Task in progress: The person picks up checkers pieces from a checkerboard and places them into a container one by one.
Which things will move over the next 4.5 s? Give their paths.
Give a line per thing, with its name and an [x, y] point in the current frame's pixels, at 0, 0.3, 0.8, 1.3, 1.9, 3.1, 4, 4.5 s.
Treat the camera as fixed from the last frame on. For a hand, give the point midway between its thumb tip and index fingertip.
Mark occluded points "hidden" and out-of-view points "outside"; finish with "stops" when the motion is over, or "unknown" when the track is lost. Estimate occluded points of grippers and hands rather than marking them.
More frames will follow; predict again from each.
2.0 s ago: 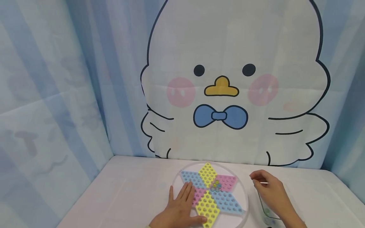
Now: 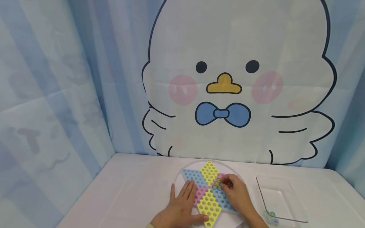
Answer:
blue glass marble: hidden hidden hidden [222, 183] [222, 182] [232, 176] [253, 178] [264, 180]
right hand: [222, 181] [221, 181] [222, 182] [221, 181] [222, 178] [233, 172] [253, 174] [264, 176]

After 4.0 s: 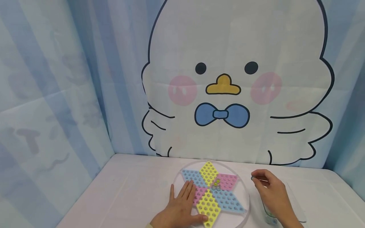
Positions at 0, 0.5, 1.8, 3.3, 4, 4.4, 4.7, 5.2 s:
blue glass marble: [252, 178] [263, 180] [269, 188] [267, 209] stops
right hand: [252, 175] [263, 176] [270, 184] [266, 184] [254, 174] [239, 175] [231, 177] [223, 180]

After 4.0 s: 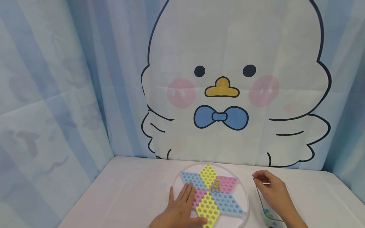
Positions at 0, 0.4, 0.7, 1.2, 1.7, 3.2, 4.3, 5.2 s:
clear bluish glass marble: [218, 191] [218, 191] [218, 191] [218, 191] [218, 188] [221, 185] [238, 180] [256, 180]
right hand: [253, 176] [239, 176] [230, 179] [222, 182] [218, 186] [221, 184] [238, 177] [255, 178]

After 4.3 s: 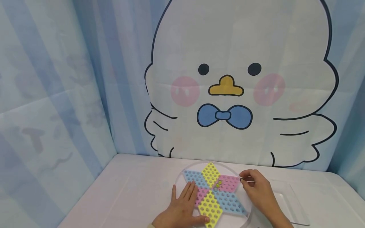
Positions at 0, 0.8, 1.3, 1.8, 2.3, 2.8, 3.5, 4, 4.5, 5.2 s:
clear bluish glass marble: [241, 179] [259, 179] [268, 183] [270, 189] [269, 192] [268, 198] hidden hidden hidden hidden
right hand: [241, 177] [259, 178] [269, 180] [270, 185] [269, 189] [268, 190] [267, 178] [257, 176] [243, 178] [229, 179]

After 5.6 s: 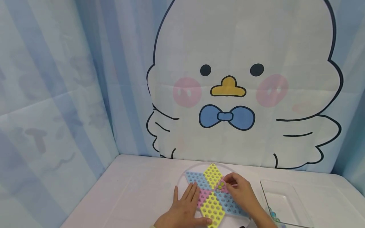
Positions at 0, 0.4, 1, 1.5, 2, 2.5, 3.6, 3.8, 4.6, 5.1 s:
yellow glass marble: [222, 184] [222, 184] [222, 184] [223, 184] [228, 181] [234, 178] [261, 181] [263, 183] [271, 191] hidden
right hand: [225, 181] [223, 180] [222, 183] [222, 183] [227, 178] [235, 176] [260, 179] [263, 180] [270, 188] [270, 193]

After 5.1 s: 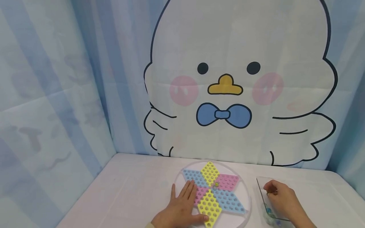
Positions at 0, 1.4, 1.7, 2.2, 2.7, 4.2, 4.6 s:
right hand: [266, 190] [259, 178] [249, 177] [232, 177] [220, 178] [216, 181] [216, 181]

